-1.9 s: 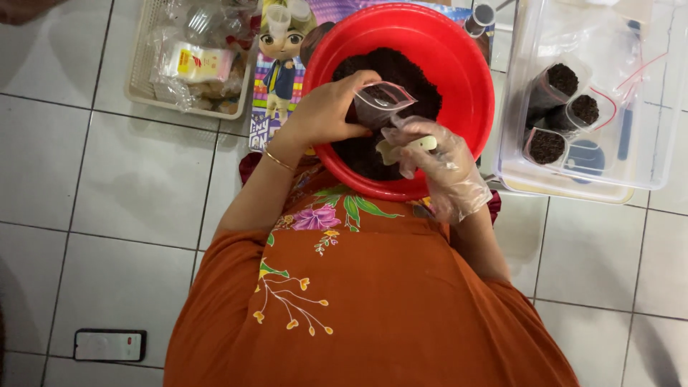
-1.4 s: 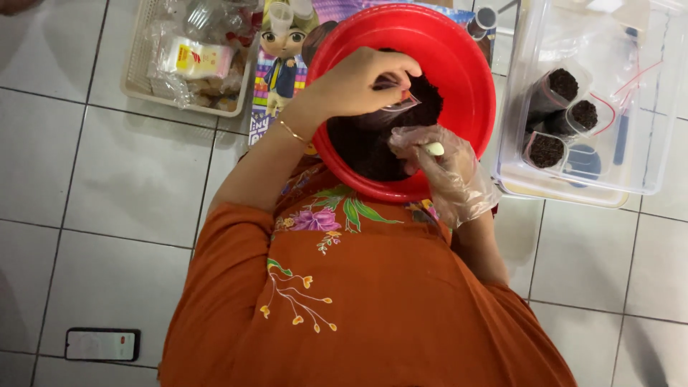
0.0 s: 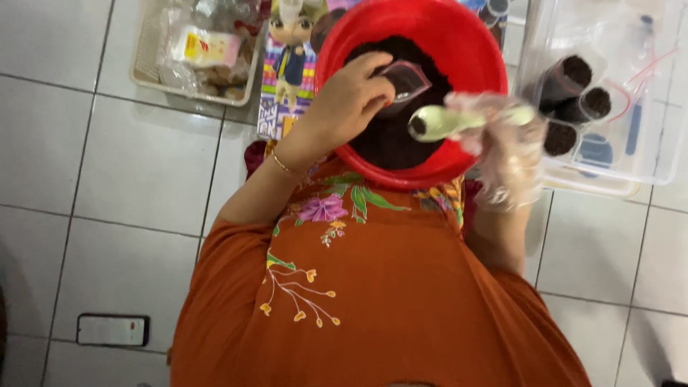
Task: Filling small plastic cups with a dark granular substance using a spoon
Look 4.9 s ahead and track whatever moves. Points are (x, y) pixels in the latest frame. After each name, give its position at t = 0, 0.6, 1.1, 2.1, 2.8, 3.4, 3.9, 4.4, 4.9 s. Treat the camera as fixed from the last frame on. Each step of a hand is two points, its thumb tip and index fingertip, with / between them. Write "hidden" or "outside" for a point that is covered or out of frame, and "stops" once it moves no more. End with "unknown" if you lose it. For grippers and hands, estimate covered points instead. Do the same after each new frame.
pale green plastic spoon: (464, 120) (479, 103) (408, 137) (453, 123) (416, 135) (465, 74) (402, 135) (434, 126) (469, 60)
left hand: (384, 96)/(382, 103) (381, 98)/(385, 100) (378, 119)/(392, 48) (386, 116)/(406, 63) (385, 112)/(402, 55) (388, 111)/(403, 52) (391, 113)/(407, 49) (389, 115)/(404, 54) (388, 114)/(405, 59)
right hand: (488, 111)/(473, 107) (490, 101)/(481, 97) (390, 137)/(379, 134) (463, 127)/(453, 124) (428, 128)/(418, 130) (482, 93)/(469, 94) (386, 130)/(378, 127) (454, 110)/(439, 114) (505, 60)/(488, 60)

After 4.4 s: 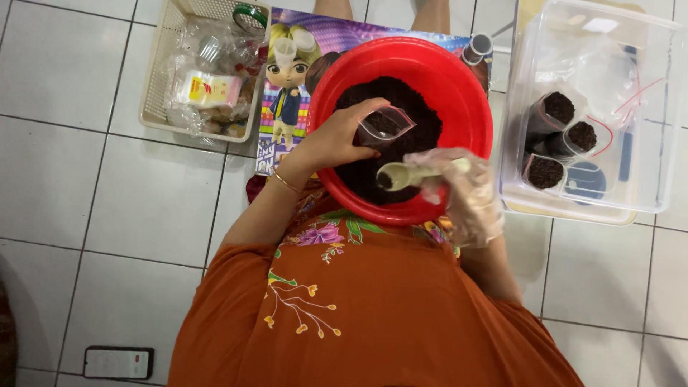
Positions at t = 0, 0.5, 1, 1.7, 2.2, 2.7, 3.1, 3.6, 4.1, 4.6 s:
pale green plastic spoon: (421, 172) (446, 119) (407, 171) (437, 150) (453, 143) (387, 176) (456, 131) (429, 160) (400, 174) (435, 123)
right hand: (439, 158)/(425, 161) (479, 120)/(464, 119) (408, 170)/(399, 166) (477, 144)/(453, 138) (476, 162)/(481, 146) (400, 168)/(385, 174) (492, 126)/(476, 117) (441, 163)/(437, 160) (407, 160)/(396, 165) (466, 125)/(456, 115)

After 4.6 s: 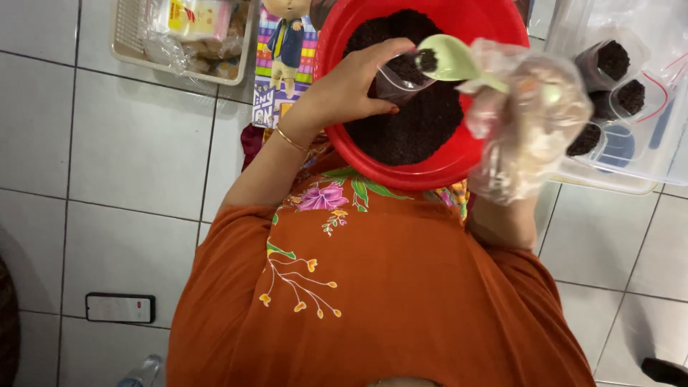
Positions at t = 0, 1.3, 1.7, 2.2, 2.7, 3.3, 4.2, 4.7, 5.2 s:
pale green plastic spoon: (482, 76) (451, 128) (505, 76) (475, 95) (471, 82) (414, 127) (413, 117) (417, 139) (497, 82)
clear plastic zip pouch of dark granules: (402, 77) (407, 74) (406, 72) (408, 72) (406, 71) (406, 52) (409, 53) (409, 54) (402, 66)
left hand: (397, 112)/(414, 48) (404, 108)/(416, 54) (403, 109)/(420, 52) (403, 110)/(419, 51) (397, 113)/(416, 48) (402, 96)/(414, 23) (400, 94)/(411, 27) (398, 98)/(414, 29) (394, 104)/(419, 43)
right hand: (522, 81)/(512, 67) (493, 114)/(466, 120) (550, 75)/(522, 71) (465, 91)/(457, 66) (464, 68)/(451, 65) (432, 113)/(417, 117) (428, 122)/(417, 118) (438, 122)/(430, 130) (532, 88)/(537, 69)

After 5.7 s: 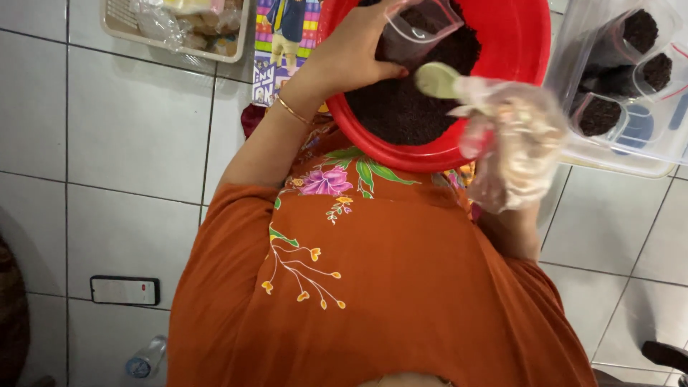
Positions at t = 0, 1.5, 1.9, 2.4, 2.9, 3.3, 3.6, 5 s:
pale green plastic spoon: (467, 92) (493, 25) (463, 108) (485, 104) (525, 36) (430, 126) (435, 125) (498, 38)
clear plastic zip pouch of dark granules: (418, 29) (419, 38) (421, 41) (417, 43) stops
left hand: (406, 76)/outside (405, 82)/(428, 11) (404, 84)/(433, 15) (405, 91)/(428, 16) (407, 92)/(426, 14) (406, 87)/(427, 9) stops
right hand: (487, 108)/(475, 97) (555, 60)/(535, 46) (493, 105)/(469, 100) (529, 80)/(508, 87) (559, 70)/(534, 68) (452, 112)/(443, 116) (421, 125)/(414, 120) (541, 52)/(537, 39)

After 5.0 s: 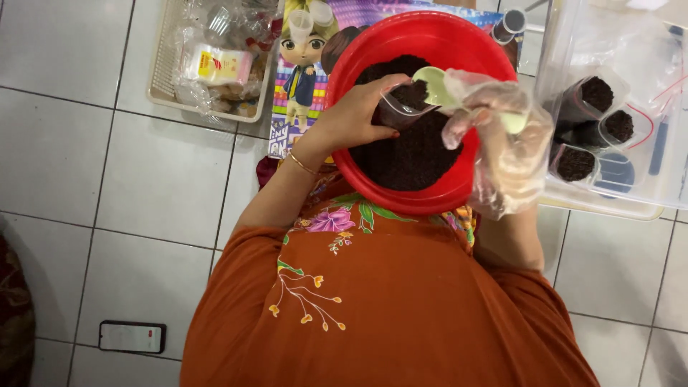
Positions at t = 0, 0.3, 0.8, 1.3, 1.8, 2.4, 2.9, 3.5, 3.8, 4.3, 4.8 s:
pale green plastic spoon: (464, 101) (495, 126) (444, 167) (424, 170) (498, 122) (440, 153) (452, 113) (457, 93) (499, 82) (463, 76) (456, 83)
clear plastic zip pouch of dark granules: (405, 104) (406, 105) (406, 102) (406, 104) (405, 105) (404, 87) (369, 73) (397, 104) stops
left hand: (398, 137)/(413, 80) (402, 138)/(414, 77) (401, 138)/(413, 78) (400, 139)/(414, 79) (399, 137)/(414, 83) (404, 123)/(402, 55) (385, 99)/(360, 41) (395, 139)/(395, 70) (392, 143)/(402, 82) stops
right hand: (500, 111)/(493, 101) (509, 130)/(499, 126) (439, 159)/(435, 168) (424, 163)/(417, 165) (537, 116)/(517, 114) (450, 151)/(442, 152) (469, 124)/(445, 117) (475, 74)/(457, 81) (523, 75)/(520, 91) (477, 67)/(457, 68) (472, 63)/(453, 73)

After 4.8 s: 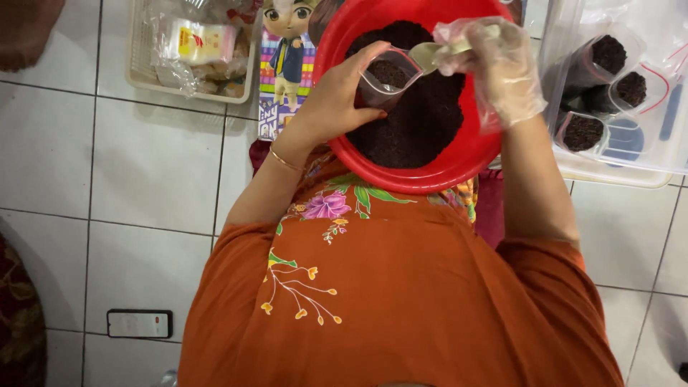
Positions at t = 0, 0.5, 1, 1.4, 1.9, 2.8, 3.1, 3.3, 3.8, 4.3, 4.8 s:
pale green plastic spoon: (451, 48) (476, 31) (437, 47) (469, 58) (447, 51) (490, 61) (476, 61) (468, 68) (470, 76) (476, 68) (468, 74)
right hand: (469, 25)/(448, 37) (504, 32)/(483, 37) (422, 43)/(406, 29) (459, 48)/(444, 39) (434, 47)/(422, 36) (505, 59)/(509, 56) (521, 67)/(498, 61) (488, 57)/(468, 58) (502, 60)/(482, 69) (499, 57)/(474, 65) (489, 59)/(471, 62)

